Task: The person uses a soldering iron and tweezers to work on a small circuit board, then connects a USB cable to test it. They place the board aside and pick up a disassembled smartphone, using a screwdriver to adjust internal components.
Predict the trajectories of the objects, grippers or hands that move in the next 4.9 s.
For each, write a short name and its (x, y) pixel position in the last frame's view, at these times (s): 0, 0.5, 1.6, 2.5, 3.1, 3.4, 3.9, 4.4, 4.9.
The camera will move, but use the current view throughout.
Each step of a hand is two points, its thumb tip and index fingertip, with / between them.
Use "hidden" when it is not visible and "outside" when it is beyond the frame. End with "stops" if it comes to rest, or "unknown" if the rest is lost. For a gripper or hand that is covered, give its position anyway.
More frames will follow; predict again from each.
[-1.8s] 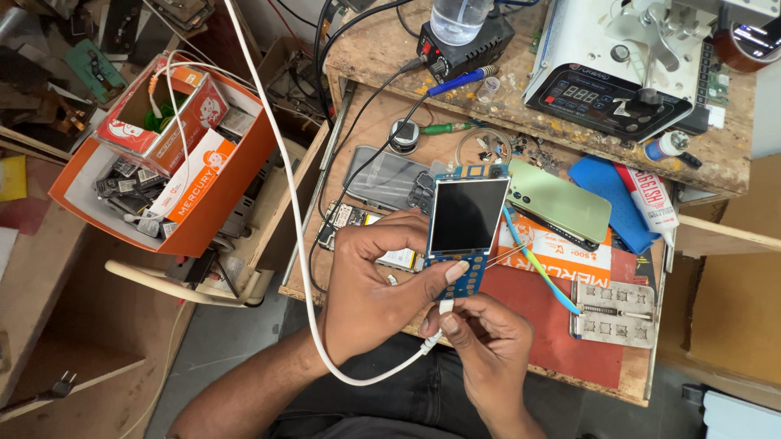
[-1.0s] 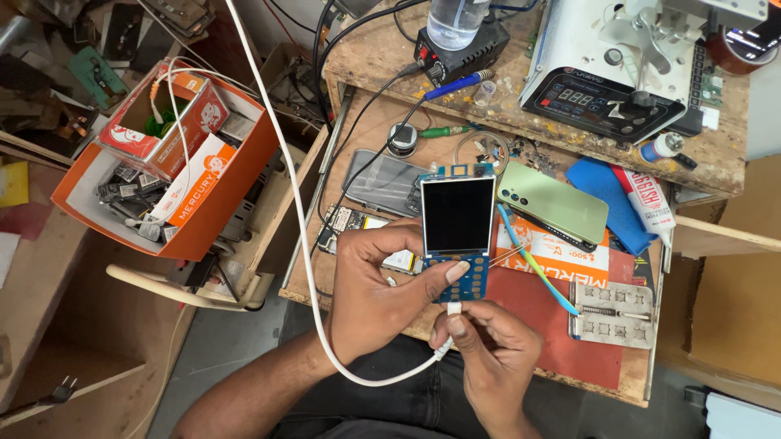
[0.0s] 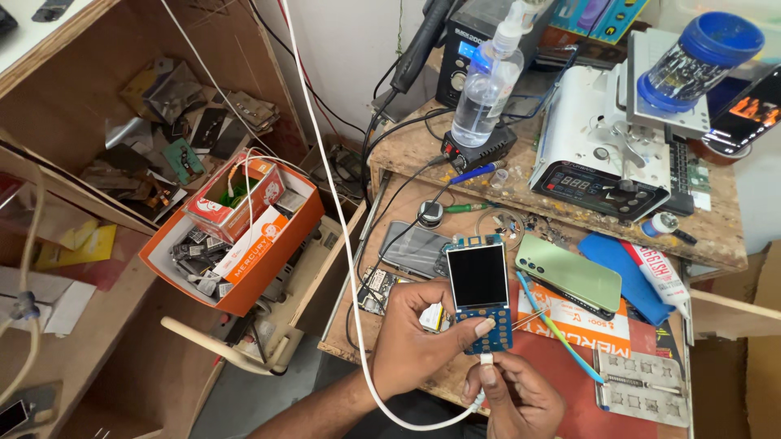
blue circuit board with screen: (480, 293) (479, 283) (446, 338) (453, 295) (473, 299) (471, 302) (464, 309) (463, 318) (464, 332)
white USB cable: (343, 226) (338, 223) (335, 213) (334, 224) (328, 223) (329, 229) (328, 230) stops
left hand: (486, 325)/(463, 333) (486, 329)/(473, 324) (469, 367)/(461, 372) (467, 333)/(468, 316) (469, 357)/(527, 309) (453, 334)/(515, 300) (454, 343)/(516, 308) (454, 353)/(515, 313) (454, 371)/(516, 332)
right hand: (487, 370)/(482, 355) (497, 366)/(490, 351) (470, 426)/(457, 421) (494, 372)/(473, 394) (464, 400)/(484, 402) (465, 402)/(485, 406) (467, 406)/(477, 406) (467, 408)/(475, 407) (463, 415)/(470, 404)

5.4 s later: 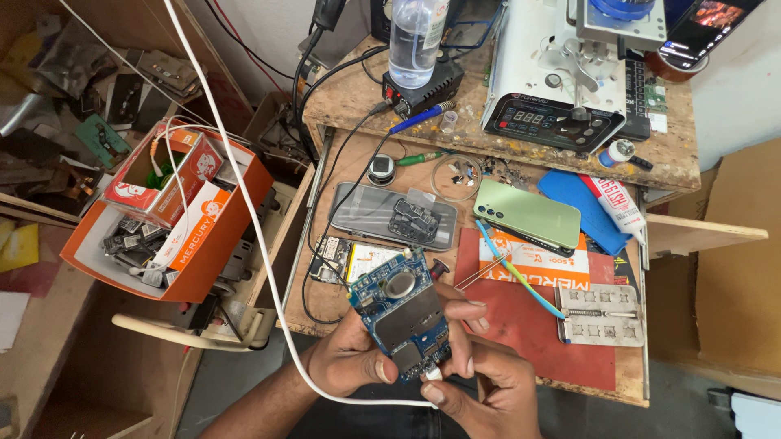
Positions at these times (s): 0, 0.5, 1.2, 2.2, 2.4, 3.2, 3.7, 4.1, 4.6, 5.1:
blue circuit board with screen: (404, 315) (401, 306) (419, 297) (406, 292) (408, 291) (331, 206) (473, 333) (471, 283) (656, 181) (679, 177)
white USB cable: (254, 219) (252, 218) (215, 184) (223, 188) (226, 190) (195, 179) (228, 67) stops
left hand: (390, 369)/(469, 302) (391, 363)/(464, 297) (404, 363)/(423, 304) (397, 374)/(430, 288) (400, 369)/(430, 284) (345, 272)/(363, 218) (449, 356)/(465, 323) (462, 347)/(455, 283) (460, 332)/(459, 284) (457, 313)/(458, 284)
right hand: (430, 390)/(441, 381) (429, 390)/(437, 378) (448, 361)/(425, 379) (433, 377)/(421, 389) (434, 376)/(422, 389) (416, 409)/(414, 407) (479, 356)/(483, 306) (462, 311)/(498, 240) (636, 190)/(671, 182) (605, 216)/(616, 214)

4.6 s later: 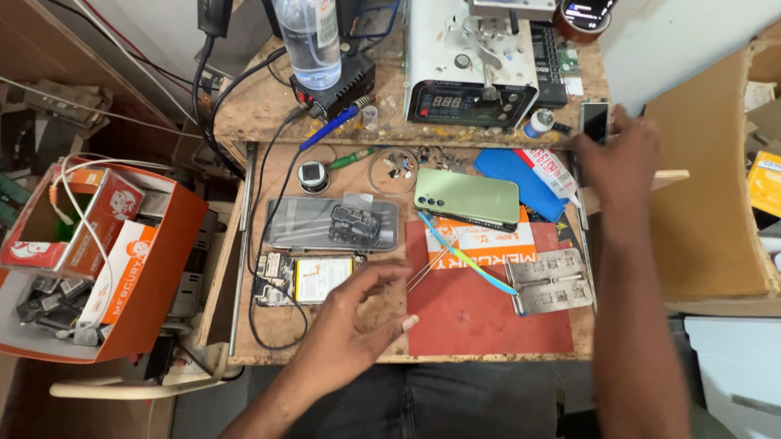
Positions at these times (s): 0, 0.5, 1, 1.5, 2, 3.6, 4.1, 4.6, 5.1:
blue circuit board with screen: (594, 127) (618, 126) stops
blue and green toothbrush: (464, 257) (464, 257) (527, 230) (571, 220) stops
light green phone back cover: (467, 195) (467, 195) (467, 195) (469, 189) (530, 173) (446, 325) (458, 319) (470, 313) (467, 307)
orange and white Mercury packet: (481, 244) (481, 244) (481, 244) (481, 244) (512, 232) (306, 222) outside outside hidden
left hand: (413, 324)/(406, 274) (414, 300)/(412, 270) (420, 274)/(417, 236) (369, 190)/(375, 172) (462, 237)/(457, 220) (286, 234)/(306, 200) outside outside (259, 310)/(269, 279)
right hand: (578, 139)/(609, 124) (550, 171)/(561, 167) (531, 242)/(539, 238) (478, 231)/(479, 177) (515, 225)/(526, 170) (459, 331)/(482, 275) unknown

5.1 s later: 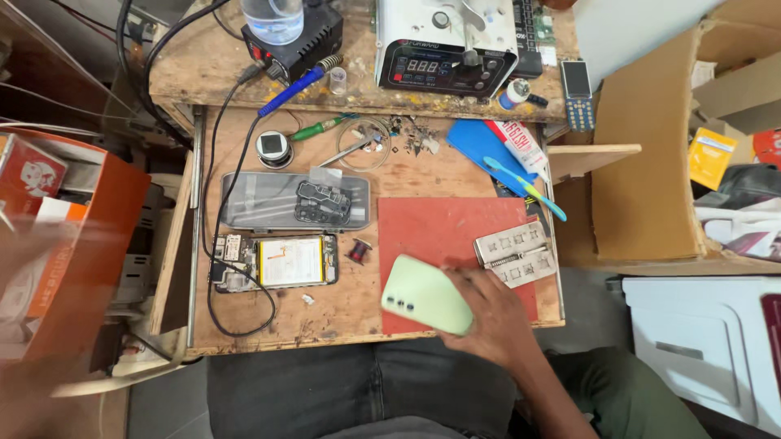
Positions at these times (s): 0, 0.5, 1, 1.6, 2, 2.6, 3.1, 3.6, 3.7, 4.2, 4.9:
light green phone back cover: (430, 295) (450, 306) (449, 311) (454, 316) (491, 293) (483, 272) (477, 244) (478, 244) (477, 244) (459, 247) (459, 247)
smartphone body with exposed blue board: hidden hidden hidden hidden hidden (476, 302) (464, 293) stops
metal PCB holder: (516, 256) (516, 256) (493, 239) (423, 184) (431, 189) stops
left hand: (200, 307)/(209, 271) (413, 346)/(442, 275) (415, 342)/(431, 284) (415, 344)/(432, 288) (447, 318)/(466, 256) (456, 283)/(456, 262) (448, 227)/(444, 229) (442, 261)/(442, 221) (439, 270)/(442, 224) (426, 286)/(435, 245) (322, 247)/(316, 188)
right hand: (437, 325)/(446, 267) (481, 304)/(479, 266) (510, 244)/(502, 235) (448, 210)/(448, 182) (525, 252)/(522, 236) (519, 287)/(521, 277) (473, 301)/(477, 279) (467, 326)/(467, 277) (467, 327)/(464, 281) (492, 286)/(504, 250) (491, 278)/(497, 249)

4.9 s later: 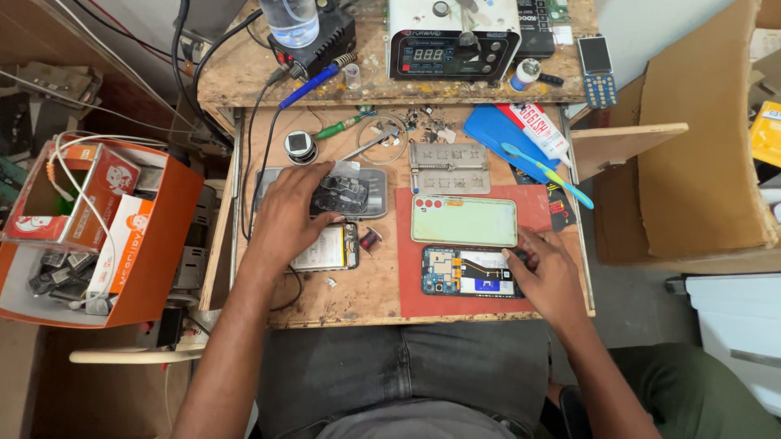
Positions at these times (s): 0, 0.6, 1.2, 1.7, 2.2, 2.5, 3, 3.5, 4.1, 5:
smartphone body with exposed blue board: (475, 272) (473, 275) (473, 276) (470, 278) (456, 279) stops
green screwdriver: (337, 128) (337, 128) (337, 128) (337, 128) (337, 128) (337, 128) (337, 128) (360, 117) (365, 156) (431, 286)
left hand: (337, 221)/(330, 165) (331, 217)/(323, 173) (342, 234)/(336, 214) (422, 304)/(413, 265) (421, 306)/(410, 261) (423, 306)/(411, 258) (379, 208)/(372, 186) (347, 135)/(337, 137) (368, 157)/(364, 148) (429, 286)/(428, 265)
right hand: (507, 256)/(514, 227) (512, 252)/(516, 228) (514, 245)/(520, 226) (525, 264)/(530, 261) (512, 260)/(510, 266) (513, 254)/(519, 273) (517, 255)/(527, 278) (516, 252)/(528, 275) (521, 250)/(520, 262) (447, 302)/(453, 272)

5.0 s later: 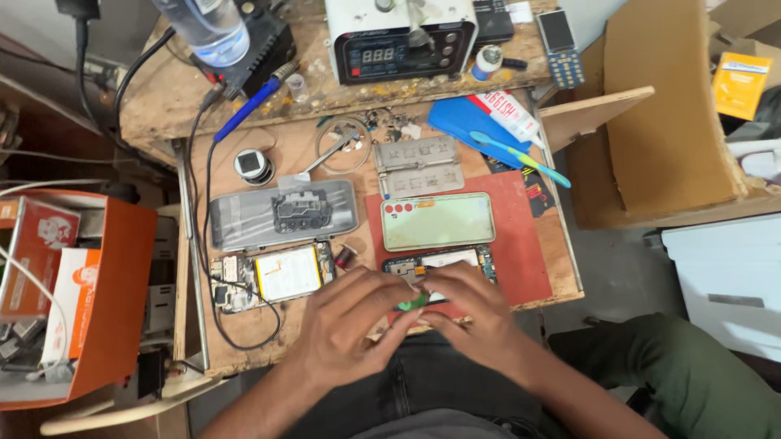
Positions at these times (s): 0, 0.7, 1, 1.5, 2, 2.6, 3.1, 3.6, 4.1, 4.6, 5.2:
smartphone body with exposed blue board: (439, 271) (433, 287) (441, 282) (448, 281) (454, 275) stops
green screwdriver: (412, 302) (458, 255) (457, 255) (437, 266) (417, 296) (410, 287) (407, 292) (407, 299) (409, 294) (410, 293) (405, 302)
left hand: (410, 308)/(405, 289) (402, 323)/(391, 269) stops
right hand: (433, 313)/(434, 282) (436, 275)/(473, 234) (438, 270)/(474, 237) (425, 280)/(450, 246) (407, 312)/(428, 288) (415, 297)/(417, 283) (419, 301)/(415, 292) (419, 302)/(410, 297) (403, 312)/(417, 292) (414, 308)/(415, 290) (419, 309)/(410, 300)

